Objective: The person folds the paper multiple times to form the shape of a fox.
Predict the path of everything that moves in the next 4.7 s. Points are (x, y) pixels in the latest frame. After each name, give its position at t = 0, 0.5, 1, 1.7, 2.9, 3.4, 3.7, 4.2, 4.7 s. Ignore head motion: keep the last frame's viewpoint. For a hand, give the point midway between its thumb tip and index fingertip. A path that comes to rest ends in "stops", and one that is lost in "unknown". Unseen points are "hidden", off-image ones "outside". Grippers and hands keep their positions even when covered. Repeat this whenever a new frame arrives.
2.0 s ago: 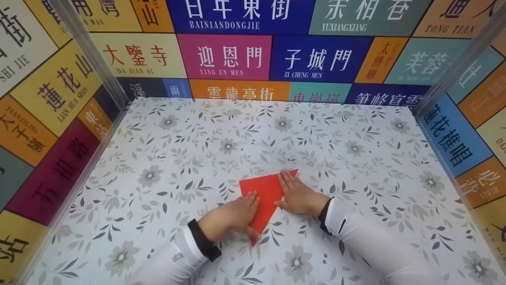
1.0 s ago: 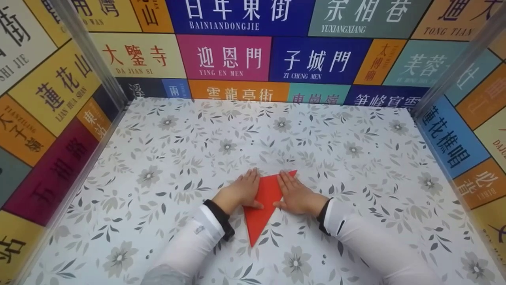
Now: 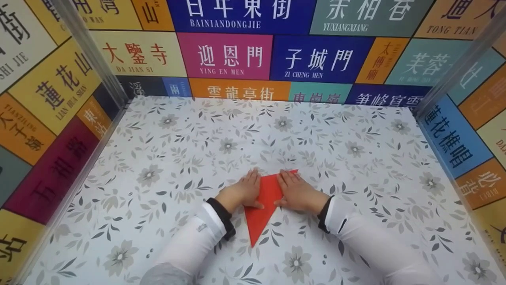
red folded paper: (264, 199) (264, 198) (264, 199) (264, 198) (264, 196) (267, 191) (269, 187) (275, 189) (280, 190)
right hand: (280, 185) (292, 168) (296, 173) (295, 170) (282, 184) (285, 179) (289, 170) stops

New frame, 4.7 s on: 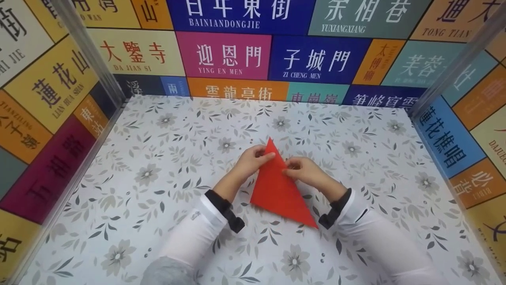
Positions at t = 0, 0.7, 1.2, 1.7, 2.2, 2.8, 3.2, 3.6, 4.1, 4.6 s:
red folded paper: (278, 189) (278, 184) (273, 175) (276, 168) (280, 171) (280, 178) (281, 186) (280, 192) stops
left hand: (279, 150) (276, 147) (262, 141) (258, 140) (256, 143) (260, 140) (275, 165) (274, 179) (271, 184) (271, 186)
right hand: (287, 168) (287, 166) (304, 170) (314, 166) (320, 166) (318, 170) (315, 176) (311, 180) stops

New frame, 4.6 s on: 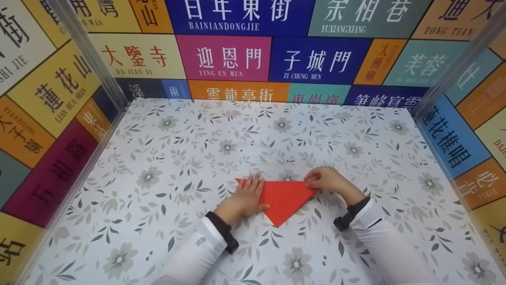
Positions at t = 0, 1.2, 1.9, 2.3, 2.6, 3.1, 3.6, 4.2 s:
right hand: (311, 180) (313, 167) (298, 189) (298, 191) (298, 192) (296, 193) (296, 195) (295, 197)

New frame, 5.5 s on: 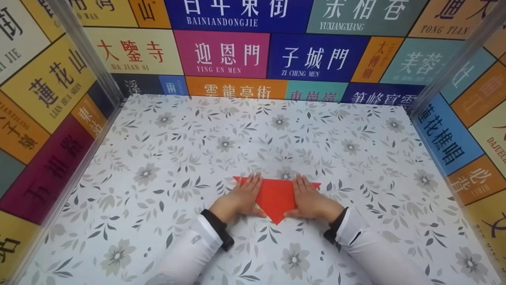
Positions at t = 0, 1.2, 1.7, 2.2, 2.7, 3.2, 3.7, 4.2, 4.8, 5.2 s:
right hand: (292, 192) (291, 196) (292, 195) (292, 193) (293, 195) (291, 202) (292, 199) (288, 189) (291, 180) (293, 180)

